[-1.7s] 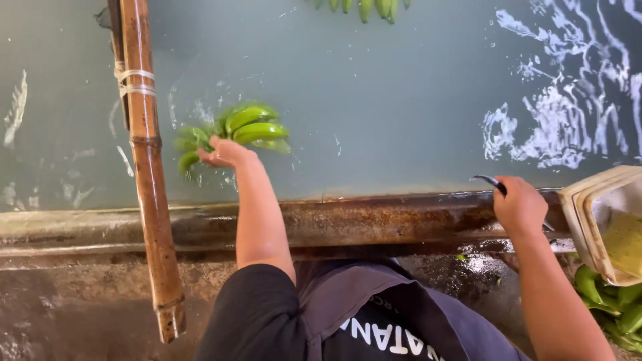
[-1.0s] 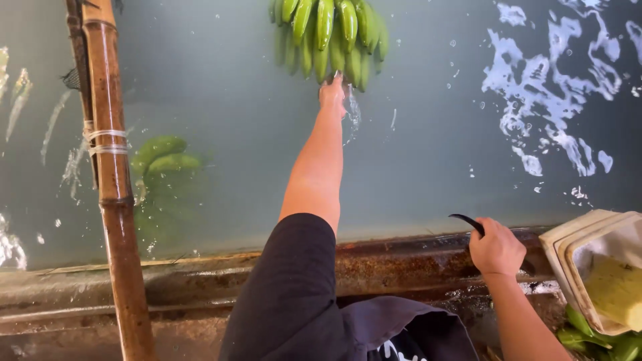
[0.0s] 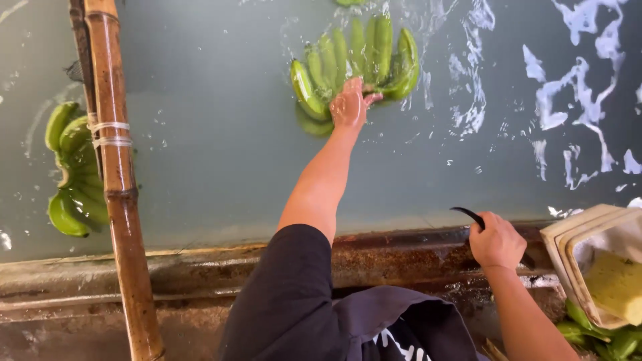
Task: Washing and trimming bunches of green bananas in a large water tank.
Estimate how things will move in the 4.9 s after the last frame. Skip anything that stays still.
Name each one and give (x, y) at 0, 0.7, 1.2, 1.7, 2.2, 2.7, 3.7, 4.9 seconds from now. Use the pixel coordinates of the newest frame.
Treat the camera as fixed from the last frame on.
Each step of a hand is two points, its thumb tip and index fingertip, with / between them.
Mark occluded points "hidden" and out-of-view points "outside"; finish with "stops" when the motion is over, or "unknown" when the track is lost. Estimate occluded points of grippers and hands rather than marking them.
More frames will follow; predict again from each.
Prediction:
curved black-handled knife: (478, 221) (486, 215) (486, 211) (487, 211) (484, 210) (484, 208) (492, 208) (487, 216)
dense green banana bunch: (355, 72) (350, 125) (338, 125) (328, 112) (312, 136) (313, 141) (204, 172) (26, 224)
large fanned green banana bunch: (349, 2) (349, 2) (349, 2) (349, 2) (349, 2) (349, 2) (349, 2) (336, 39)
left hand: (379, 92)/(362, 84) (305, 116)/(332, 115) (296, 127)/(329, 114) (313, 115)/(324, 108) (353, 142)/(344, 127) (316, 146)/(323, 148) (223, 167)/(239, 170) (334, 76)/(337, 60)
right hand: (479, 220)/(481, 215) (486, 217)/(488, 217) (487, 212)/(489, 215) (487, 213)/(490, 215) (484, 212)/(487, 214) (486, 211)/(488, 214) (492, 211)/(493, 212) (487, 219)/(489, 218)

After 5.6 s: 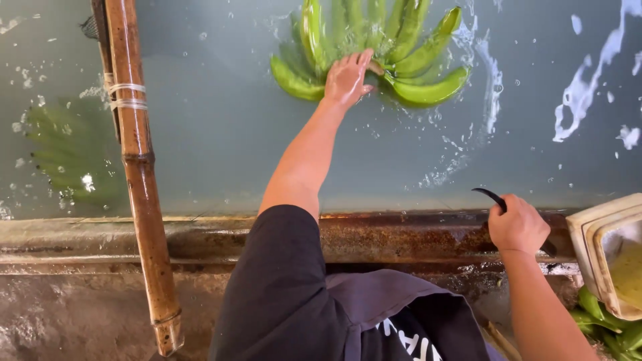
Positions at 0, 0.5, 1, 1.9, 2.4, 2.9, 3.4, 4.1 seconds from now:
curved black-handled knife: (501, 203) (502, 206) (505, 207) (379, 120) (409, 66) (492, 156) (411, 141) (468, 147)
large fanned green banana bunch: (369, 48) (397, 73) (376, 96) (348, 113) (356, 112) (347, 111) (336, 88) (349, 92)
left hand: (374, 89)/(368, 47) (373, 67)/(367, 78) (333, 74)/(342, 75) (299, 113)/(326, 109) (304, 110)/(324, 110) (309, 106)/(332, 106) (325, 78)/(317, 77) (362, 118)/(364, 110)
right hand: (501, 203)/(503, 204) (502, 206)/(504, 206) (504, 208)/(506, 209) (340, 123)/(328, 97) (398, 73)/(408, 42) (487, 136)/(489, 128) (400, 132)/(402, 114) (461, 129)/(461, 122)

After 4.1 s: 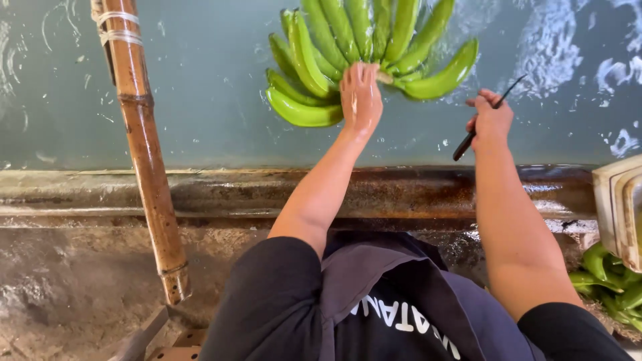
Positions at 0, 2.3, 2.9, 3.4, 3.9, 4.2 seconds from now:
curved black-handled knife: (485, 118) hidden hidden hidden (494, 140) (486, 136)
large fanned green banana bunch: (366, 52) (316, 60) (329, 59) (333, 63) (339, 59) (342, 53)
left hand: (378, 83)/(380, 74) (342, 78)/(340, 82) (352, 80)/(347, 77) (338, 76)/(341, 76) (284, 100)/(297, 102) (290, 96)/(301, 93)

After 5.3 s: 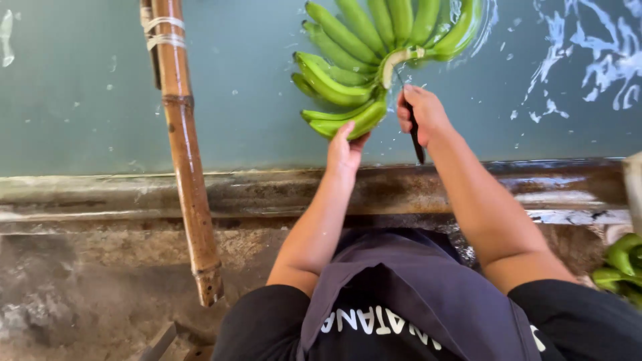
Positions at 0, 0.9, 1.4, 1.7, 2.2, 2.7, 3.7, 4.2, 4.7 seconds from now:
curved black-handled knife: (410, 115) (494, 84) outside outside outside outside (511, 58) (525, 114) (528, 148)
large fanned green banana bunch: (376, 55) (304, 74) (265, 85) (126, 93) stops
single green banana: hidden (469, 27) (602, 271) outside outside hidden hidden hidden hidden
small green banana bunch: hidden hidden hidden hidden outside outside outside (473, 58) (434, 77)
left hand: (350, 118)/(347, 110) (306, 101)/(303, 107) (249, 103)/(216, 111) (296, 124)/(277, 111) (360, 149)/(355, 137) (365, 149)/(361, 144) (376, 162)/(373, 162) (381, 158)/(379, 155) (437, 122)/(437, 77)
right hand: (418, 74)/(412, 86) (485, 58)/(484, 63) (639, 306)/(641, 295) outside outside outside (498, 58)/(502, 43) (516, 113)/(501, 98) (525, 148)/(531, 138)

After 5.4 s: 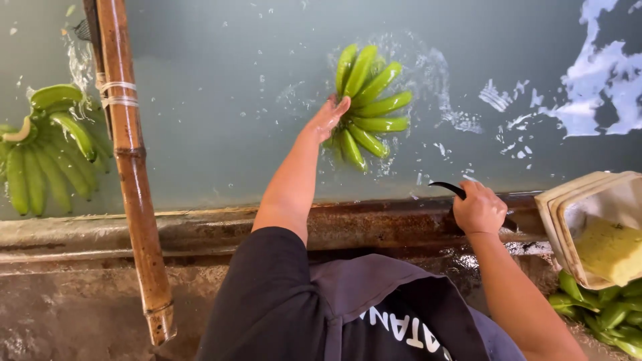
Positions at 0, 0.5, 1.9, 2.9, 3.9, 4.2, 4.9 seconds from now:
curved black-handled knife: (462, 195) (466, 194) (467, 192) (469, 186) (458, 159) (460, 150) (455, 166)
small green banana bunch: (367, 105) (345, 109) (300, 125) outside stops
left hand: (355, 102)/(343, 93) (300, 98)/(331, 85) (341, 126)/(332, 133) (221, 165)/(197, 162) (248, 196)/(251, 199) (252, 198)/(254, 200) (249, 192)/(252, 195)
right hand: (460, 192)/(463, 185) (464, 194)/(467, 185) (465, 192)/(466, 186) (465, 188)/(469, 179) (460, 160)/(461, 154) (463, 150)/(464, 149) (457, 170)/(461, 162)

